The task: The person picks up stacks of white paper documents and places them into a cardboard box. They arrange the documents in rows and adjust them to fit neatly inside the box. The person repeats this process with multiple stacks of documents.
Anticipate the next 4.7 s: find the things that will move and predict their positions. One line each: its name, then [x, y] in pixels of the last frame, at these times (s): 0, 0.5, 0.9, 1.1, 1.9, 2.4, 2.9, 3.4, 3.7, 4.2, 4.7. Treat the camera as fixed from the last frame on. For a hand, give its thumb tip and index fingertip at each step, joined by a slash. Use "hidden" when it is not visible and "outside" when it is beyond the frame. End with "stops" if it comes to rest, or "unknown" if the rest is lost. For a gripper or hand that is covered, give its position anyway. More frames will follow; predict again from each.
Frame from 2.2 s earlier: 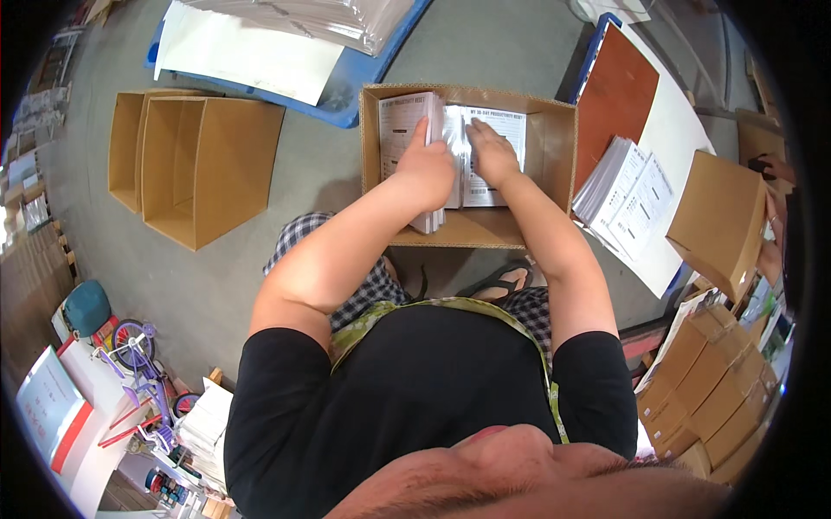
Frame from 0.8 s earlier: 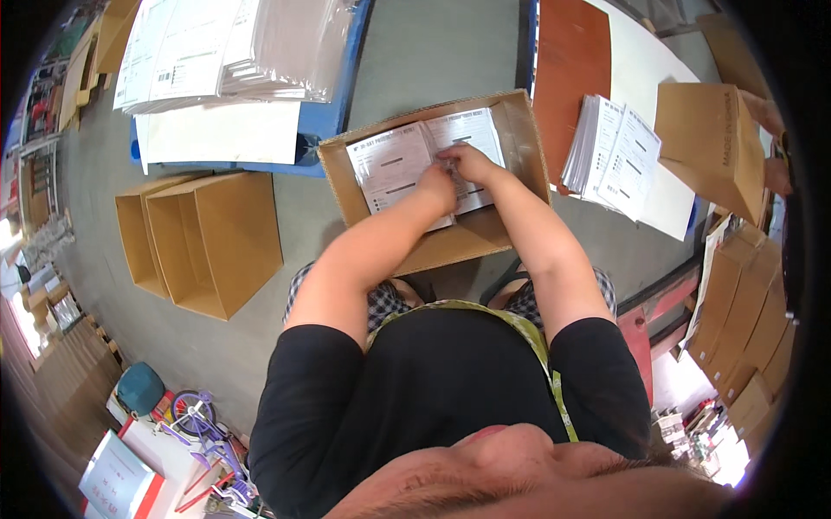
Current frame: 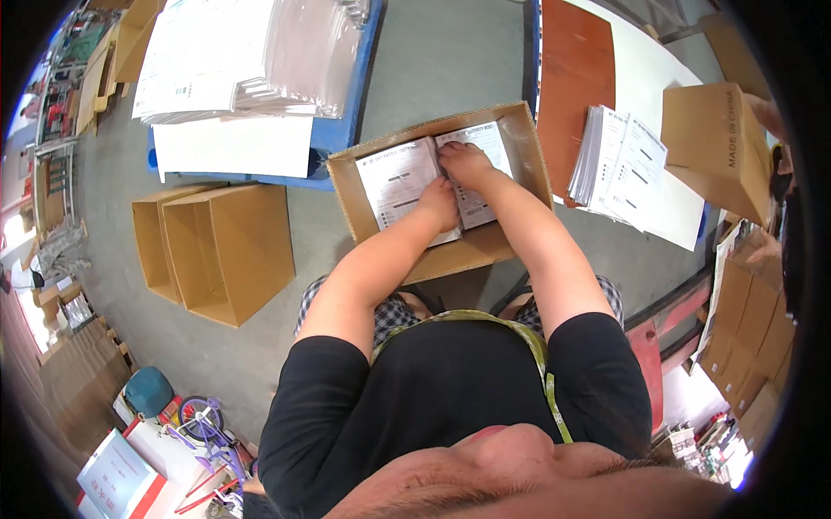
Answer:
stack of white documents: [478, 169] [477, 171] [505, 179] [486, 189] [331, 192] [320, 189] [306, 190] [329, 176] [345, 166] [344, 168] [320, 177]
left hand: [453, 219]/[443, 206] [448, 212]/[446, 198] [455, 216]/[453, 202] [486, 195]/[479, 177] [281, 229]/[306, 184] [271, 225]/[303, 172] [268, 220]/[300, 173] [278, 206]/[308, 160] [288, 205]/[314, 168] [297, 200]/[326, 160] [279, 214]/[306, 165]
right hand: [454, 170]/[446, 163] [454, 173]/[444, 161] [497, 158]/[491, 153] [481, 167]/[477, 160] [449, 172]/[441, 161] [446, 169]/[436, 161] [451, 180]/[439, 168] [446, 184]/[434, 174] [449, 179]/[436, 174] [482, 167]/[475, 163] [475, 168]/[474, 164]

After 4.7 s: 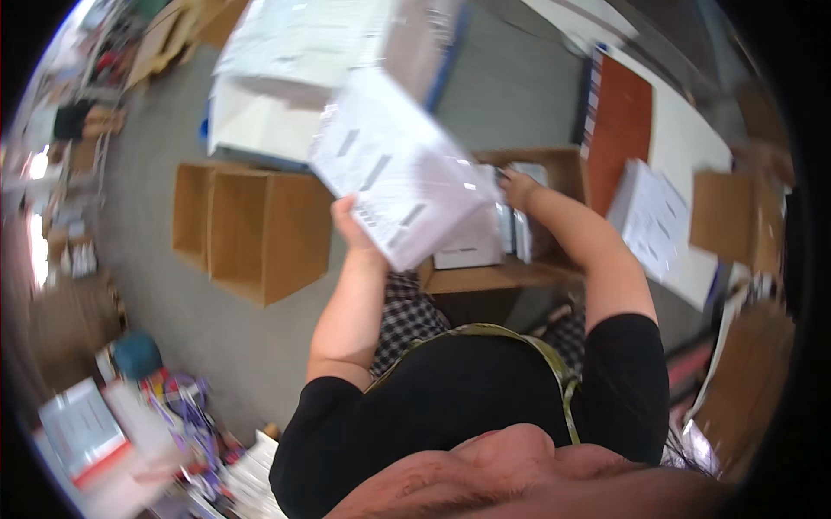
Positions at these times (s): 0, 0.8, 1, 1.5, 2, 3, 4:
stack of white documents: [396, 171] [474, 279] [453, 272] [379, 248] [406, 238] [400, 228] [414, 194]
left hand: [352, 194]/[382, 158] [465, 212]/[467, 189] [457, 244]/[458, 214] [295, 276]/[323, 231] [369, 258]/[396, 217] [346, 241]/[388, 204] [366, 220]/[385, 187]
right hand: [518, 202]/[517, 199] [448, 205]/[422, 193] [463, 215]/[423, 164] [440, 295]/[462, 199] [492, 180]/[487, 186] [490, 202]/[486, 196] [511, 222]/[507, 209]

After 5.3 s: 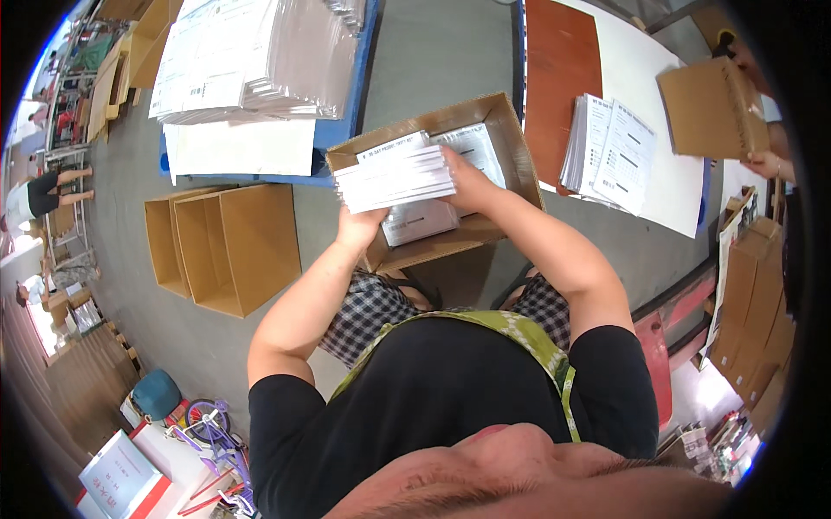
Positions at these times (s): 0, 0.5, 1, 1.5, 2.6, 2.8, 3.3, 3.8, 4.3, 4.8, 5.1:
stack of white documents: [395, 178] [455, 188] [480, 175] [479, 171] [478, 167] [479, 166] [476, 167] [475, 168] [470, 164] stops
left hand: [389, 203]/[376, 178] [412, 162]/[432, 162] [450, 152]/[468, 160] [454, 150]/[459, 152] [459, 150]/[448, 154] [455, 153]/[446, 154] [457, 155]/[452, 161] [462, 157]/[452, 164] [462, 162]/[438, 157] [463, 168]/[443, 158] [475, 186]/[458, 160]
right hand: [430, 193]/[428, 151] [484, 177]/[491, 169] [511, 213]/[511, 208] [524, 209]/[521, 199] [488, 201]/[478, 196] [489, 200]/[481, 196] [492, 179]/[460, 149] [485, 187]/[471, 170] [472, 203]/[468, 185] [479, 212]/[467, 194] [485, 215]/[478, 202]

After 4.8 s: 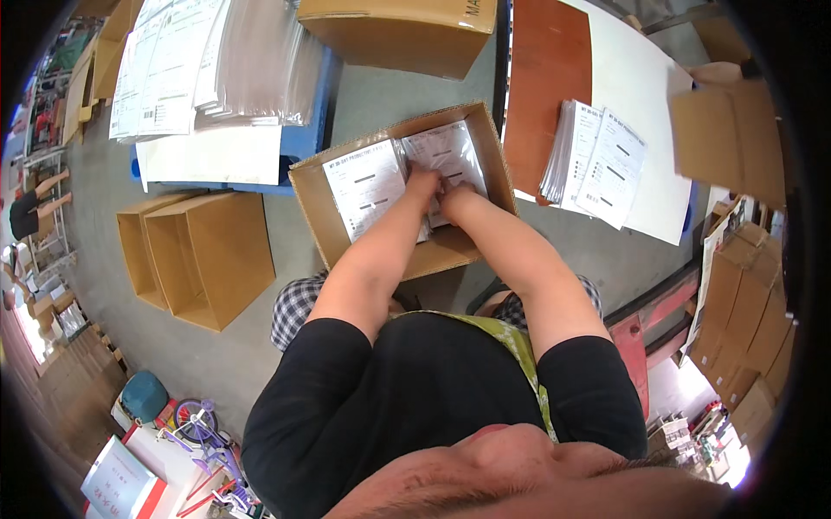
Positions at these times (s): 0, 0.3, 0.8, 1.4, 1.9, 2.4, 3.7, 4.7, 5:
stack of white documents: [445, 169] [442, 169] [460, 180] [460, 180] [460, 180] [460, 180] hidden hidden hidden
stack of white documents: [610, 166] [610, 166] [610, 166] [592, 162] [648, 167] [641, 190] [451, 180] [461, 184] [475, 171]
left hand: [437, 172]/[417, 160] [450, 190]/[432, 162] [472, 141]/[469, 120] [581, 183]/[564, 158] [603, 184]/[586, 137] [596, 196]/[589, 161] [428, 171]/[409, 172] [449, 195]/[425, 168] [440, 223]/[445, 185]
right hand: [453, 219]/[442, 199] [460, 220]/[453, 205] [631, 146]/[651, 134] [604, 168]/[605, 164] [639, 199]/[659, 176] [626, 204]/[640, 187] [540, 164]/[532, 151] [568, 158]/[564, 145] [605, 166]/[612, 169]

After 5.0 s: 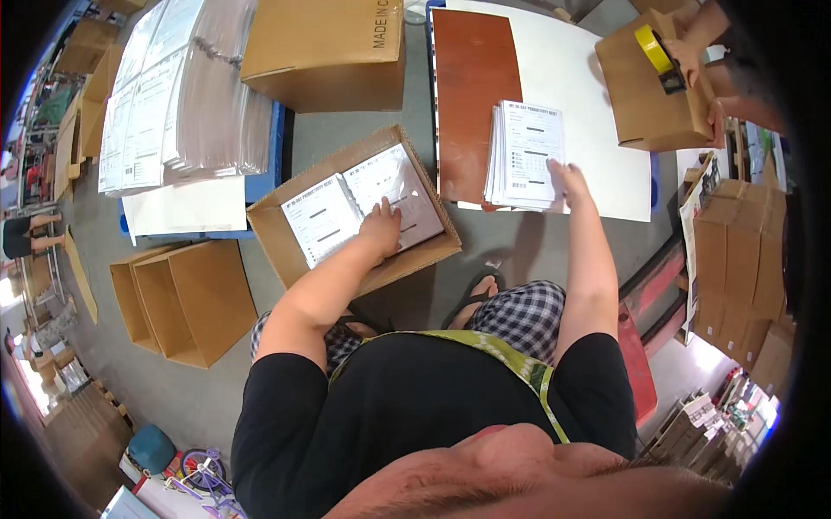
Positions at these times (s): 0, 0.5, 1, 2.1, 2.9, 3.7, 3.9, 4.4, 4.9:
stack of white documents: [527, 154] [528, 159] [510, 158] [506, 155] [562, 168] [358, 236] [358, 223] [380, 207] [380, 205]
left hand: [396, 245]/[396, 210] [398, 206]/[401, 187] [449, 201]/[458, 181] [476, 163]/[466, 154] [519, 177]/[514, 129] [331, 223]/[352, 220] [344, 210]/[361, 212] [382, 201]/[371, 197] [376, 215]/[368, 202]
right hand: [551, 161]/[562, 163] [533, 169]/[531, 175] [520, 165]/[521, 171] [510, 155]/[519, 150] [541, 188]/[545, 181] [392, 225]/[398, 197] [401, 231]/[404, 186] [421, 238]/[408, 206] [425, 240]/[409, 210]

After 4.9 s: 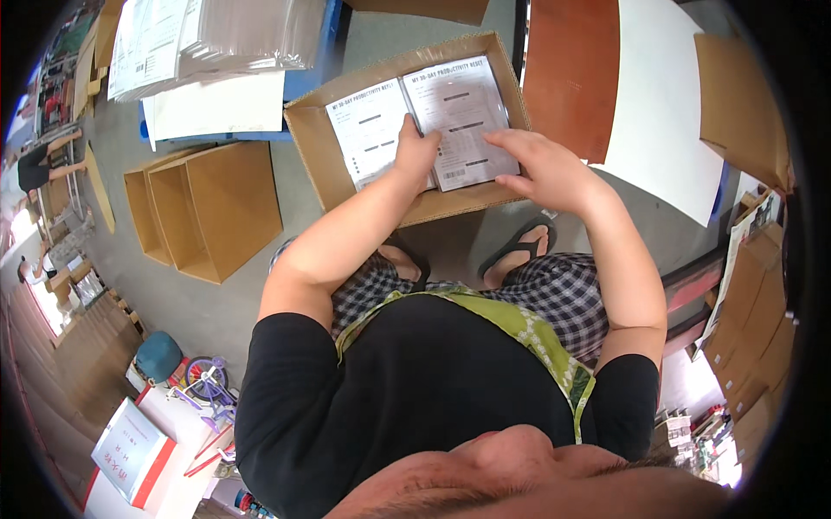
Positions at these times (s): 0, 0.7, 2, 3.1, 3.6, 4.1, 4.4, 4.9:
open cardboard box: [409, 132] [409, 132] [409, 132] [409, 132] [416, 136] [419, 144] stops
stack of white documents: [460, 122] [457, 128] [462, 173] stops
left hand: [441, 132]/[432, 116] [431, 136]/[433, 124] [399, 169]/[402, 119] [396, 171]/[405, 119] [340, 164]/[317, 124] [420, 155]/[385, 115] [411, 164]/[383, 112] [364, 183]/[322, 150]
right hand: [504, 176]/[491, 136] [505, 182]/[488, 141] [456, 133]/[452, 129] [464, 130]/[440, 99] [505, 146]/[513, 81] [485, 157]/[492, 94] [462, 153]/[446, 121] [471, 129]/[489, 76]

